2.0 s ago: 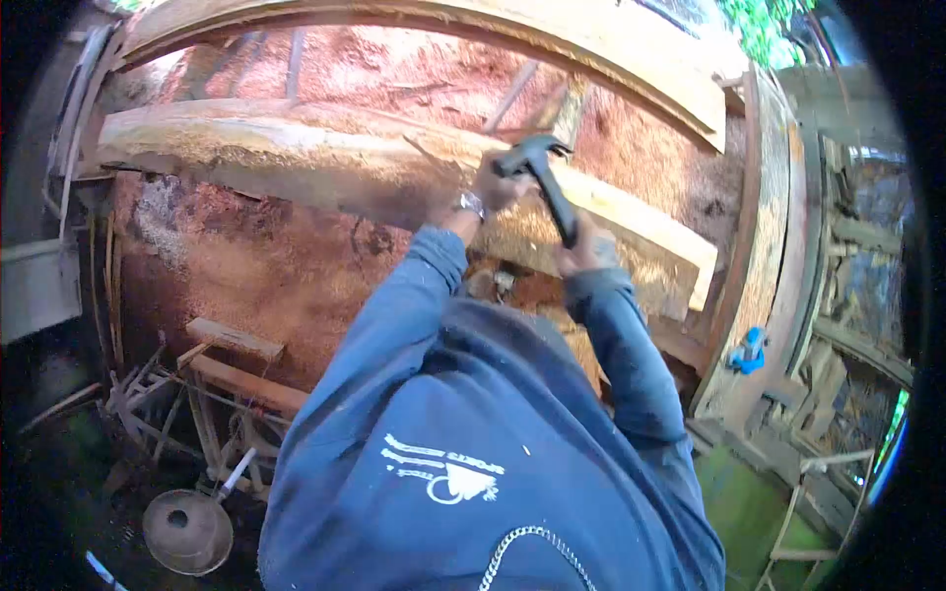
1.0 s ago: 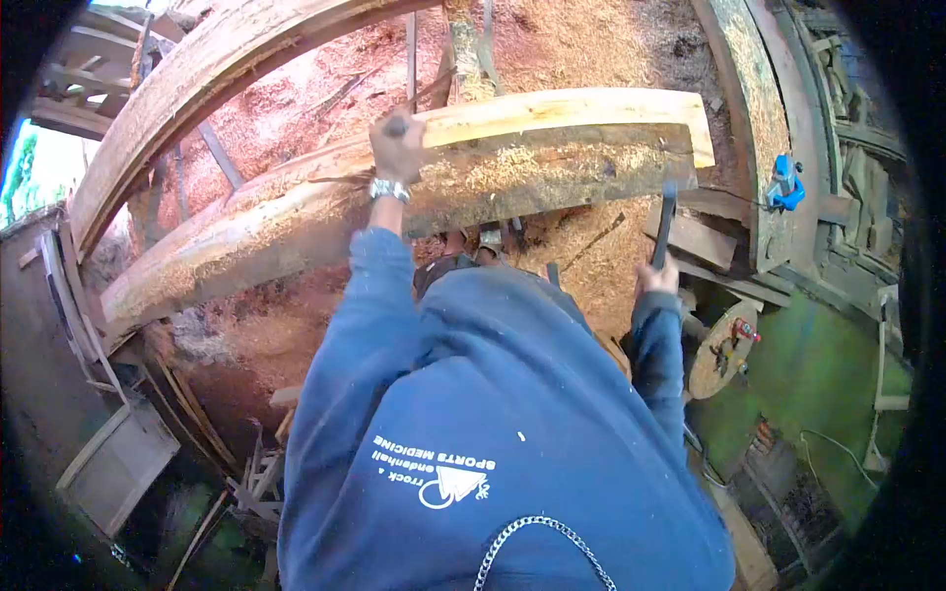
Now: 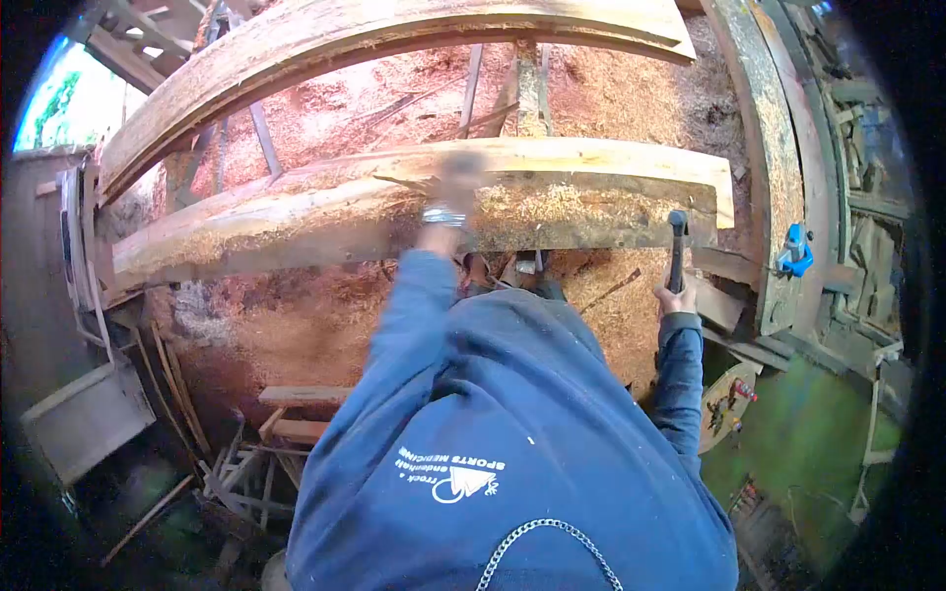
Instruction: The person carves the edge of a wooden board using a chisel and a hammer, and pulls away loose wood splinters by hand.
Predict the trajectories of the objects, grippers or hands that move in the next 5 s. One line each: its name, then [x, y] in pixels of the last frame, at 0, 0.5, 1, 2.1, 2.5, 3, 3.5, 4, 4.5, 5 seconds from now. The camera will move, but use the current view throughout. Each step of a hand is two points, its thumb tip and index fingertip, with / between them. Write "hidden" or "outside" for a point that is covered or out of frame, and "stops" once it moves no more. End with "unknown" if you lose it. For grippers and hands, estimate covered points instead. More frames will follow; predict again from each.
black claw hammer: [677, 251] [630, 272] [601, 218] [547, 114] [485, 201] [638, 261] [641, 259] [641, 258] [627, 238] [715, 126]
blue-handled chisel: [458, 168] [415, 158] [453, 179] [449, 179] [452, 180] [469, 182] [397, 162] [394, 168] [450, 171] [439, 176]
left hand: [482, 157]/[481, 168] [442, 151]/[431, 165] [481, 187]/[469, 190] [474, 182]/[466, 188] [472, 176]/[467, 179] [507, 189]/[498, 192] [419, 146]/[416, 160] [416, 158]/[411, 174] [470, 170]/[457, 180] [464, 175]/[454, 185]
right hand: [659, 287]/[667, 286] [617, 312]/[630, 308] [582, 262]/[599, 259] [550, 183]/[555, 185] [507, 235]/[525, 214] [632, 290]/[644, 277] [639, 294]/[649, 286] [638, 296]/[649, 285] [622, 274]/[638, 263] [631, 152]/[644, 139]

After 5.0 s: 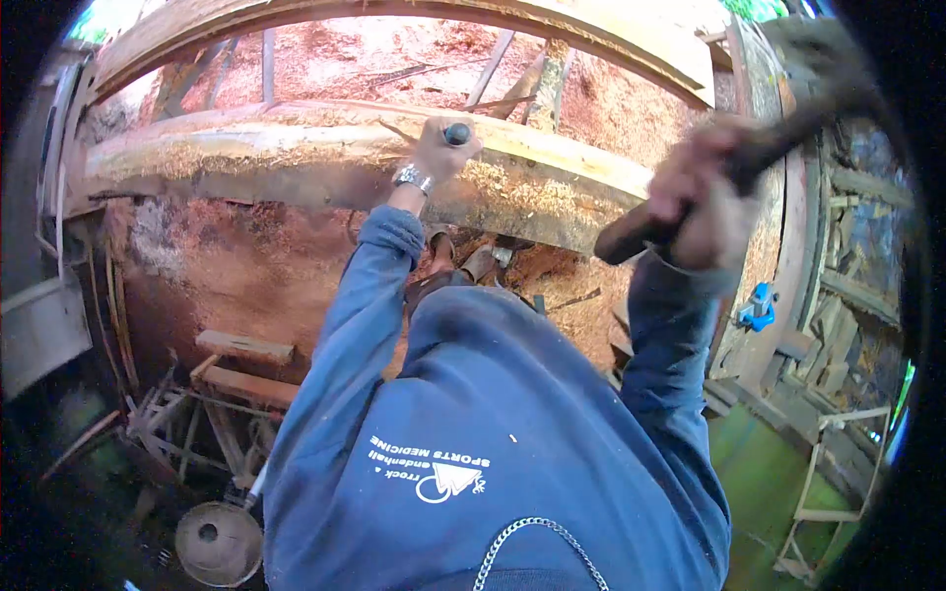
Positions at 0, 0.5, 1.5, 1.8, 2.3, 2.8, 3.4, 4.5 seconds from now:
black claw hammer: [769, 145] [656, 138] [636, 294] [621, 279] [631, 170] [469, 142] [521, 150] [604, 271]
blue-handled chisel: [454, 134] [452, 144] [465, 141] [398, 120] [421, 125] [419, 128] [418, 132] [387, 123]
left hand: [480, 140]/[466, 148] [475, 149]/[459, 154] [489, 138]/[484, 146] [422, 115]/[409, 131] [450, 129]/[440, 138] [436, 141]/[435, 134] [438, 130]/[432, 138] [411, 127]/[402, 136]
right hand: [693, 143]/[704, 137] [611, 158]/[608, 143] [615, 323]/[628, 315] [603, 312]/[617, 308] [607, 213]/[621, 208] [502, 178]/[498, 151] [534, 204]/[537, 174] [597, 310]/[609, 299]

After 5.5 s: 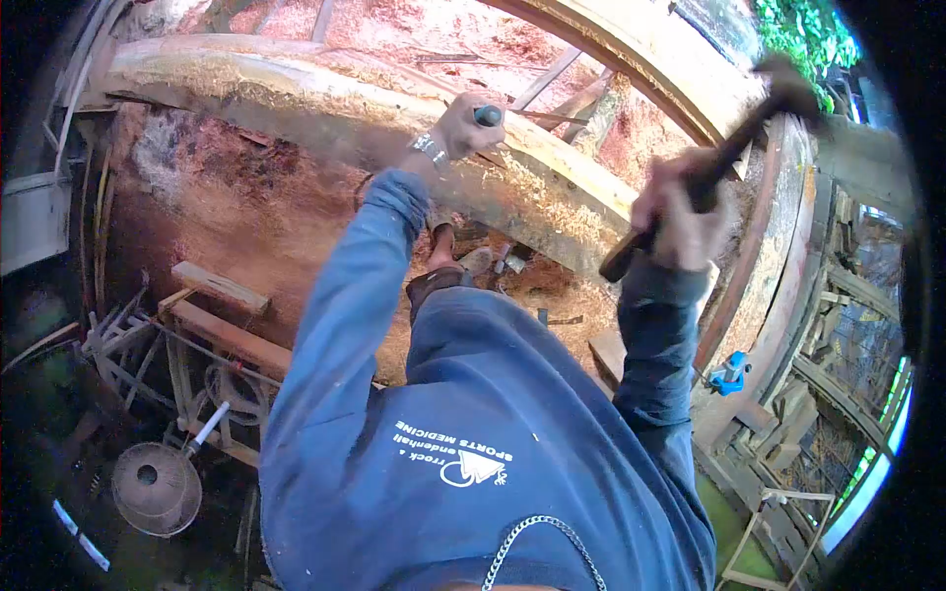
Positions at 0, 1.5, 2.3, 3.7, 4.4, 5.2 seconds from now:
black claw hammer: [732, 151] [603, 296] [608, 293] outside [446, 113] [552, 195]
blue-handled chisel: [483, 117] [449, 87] [392, 97] [410, 94] [433, 142] [456, 195]
left hand: [503, 131]/[488, 131] [454, 80]/[452, 91] [395, 75]/[391, 92] [439, 88]/[426, 100] [444, 103]/[435, 112] [476, 224]/[471, 222]
right hand: [658, 170]/[677, 166] [589, 319]/[601, 318] [593, 323]/[607, 320] [579, 71]/[599, 52] [504, 157]/[509, 137] [554, 234]/[568, 225]

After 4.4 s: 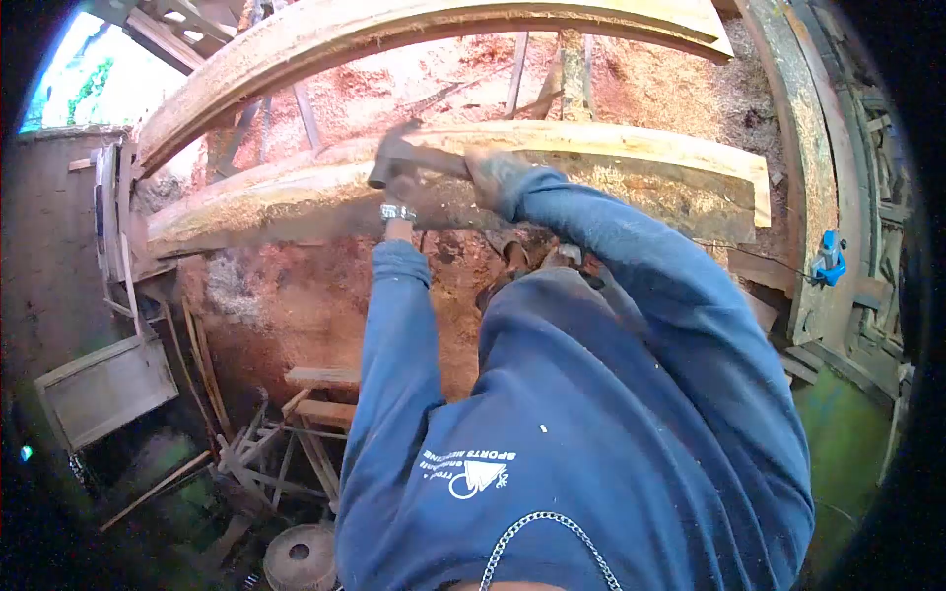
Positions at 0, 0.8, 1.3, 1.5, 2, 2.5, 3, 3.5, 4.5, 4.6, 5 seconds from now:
black claw hammer: [421, 158] [563, 173] [610, 224] [610, 224] [610, 224] [610, 224] [610, 224] [610, 224] [653, 174] [657, 179] [658, 196]
blue-handled chisel: [418, 187] [464, 219] [447, 155] [527, 172] [560, 159] [561, 156] [563, 157] [562, 164] [458, 26] [458, 3] outside
left hand: [413, 152]/[411, 163] [493, 234]/[486, 234] [470, 151]/[462, 148] [538, 175]/[537, 155] [574, 179]/[574, 146] [578, 177]/[573, 146] [575, 176]/[569, 146] [575, 178]/[568, 147] [479, 24]/[486, 23] [481, 4]/outside outside
right hand: [471, 170]/[465, 153] [571, 207]/[582, 192] [644, 195]/[655, 173] [649, 198]/[658, 159] [654, 198]/[663, 160] [656, 192]/[658, 155] [654, 193]/[659, 159] [653, 191]/[657, 158] [660, 177]/[664, 188] [660, 180]/[664, 193] [657, 189]/[668, 198]

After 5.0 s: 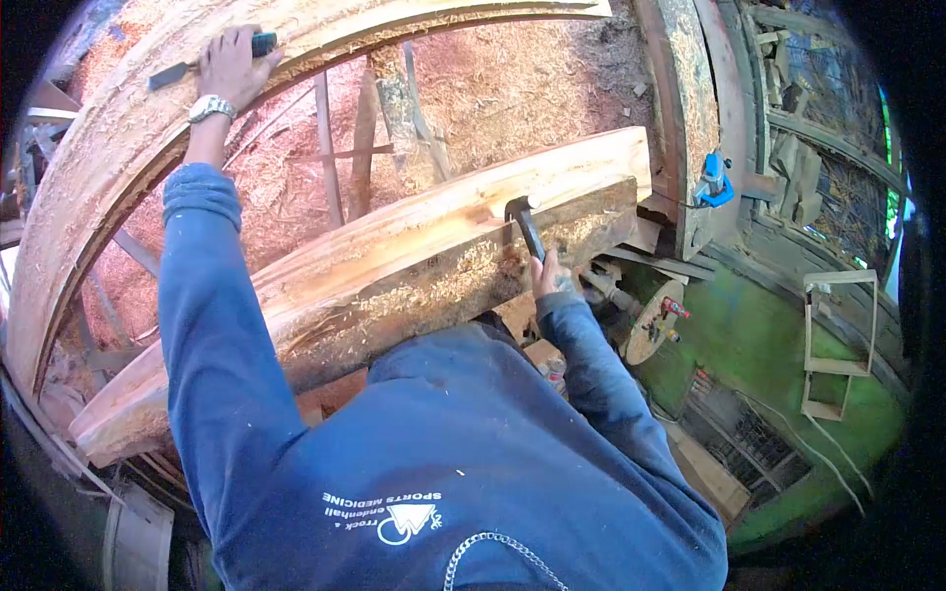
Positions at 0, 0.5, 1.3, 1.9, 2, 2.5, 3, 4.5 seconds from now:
black claw hammer: [528, 229] [524, 213] [518, 208] [517, 201] [522, 216] [521, 214] [526, 222] hidden
left hand: [268, 51]/[258, 31] [451, 261]/[442, 225] [464, 279]/[458, 256] [462, 281]/[460, 260] [463, 279]/[459, 258] [462, 281]/[460, 262] [461, 279]/[457, 255] [474, 288]/[473, 270]
right hand: [531, 259]/[544, 259] [533, 247]/[550, 244] [532, 261]/[546, 256] [536, 249]/[544, 245] [534, 263]/[545, 252] [539, 261]/[550, 255] [543, 277]/[554, 266] [531, 251]/[533, 248]

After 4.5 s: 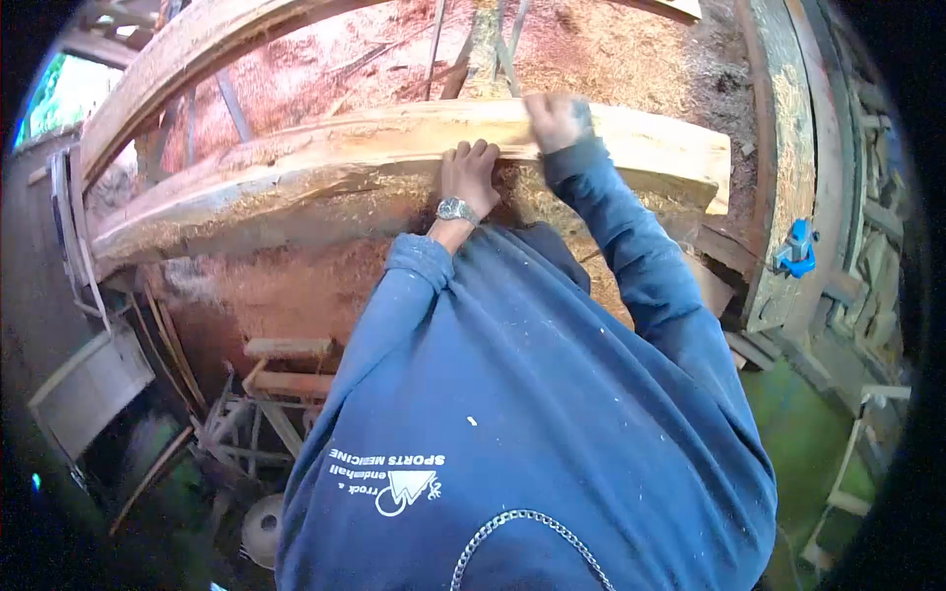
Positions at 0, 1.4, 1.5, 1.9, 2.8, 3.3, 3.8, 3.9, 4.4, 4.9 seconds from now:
left hand: [491, 182]/[492, 156] [481, 169]/[484, 146] [482, 171]/[484, 146] [487, 175]/[488, 145] [499, 179]/[496, 143] [507, 170]/[497, 136] [588, 171]/[570, 147] [598, 153]/[576, 133] [605, 141]/[590, 138] [603, 153]/[595, 151]
right hand: [533, 98]/[545, 115] [583, 181]/[580, 145] [583, 178]/[584, 146] [582, 176]/[586, 150] [684, 200]/[692, 162] [685, 195]/[695, 164] [686, 201]/[693, 166] [685, 200]/[692, 164] [683, 194]/[694, 169] [707, 210]/[719, 191]

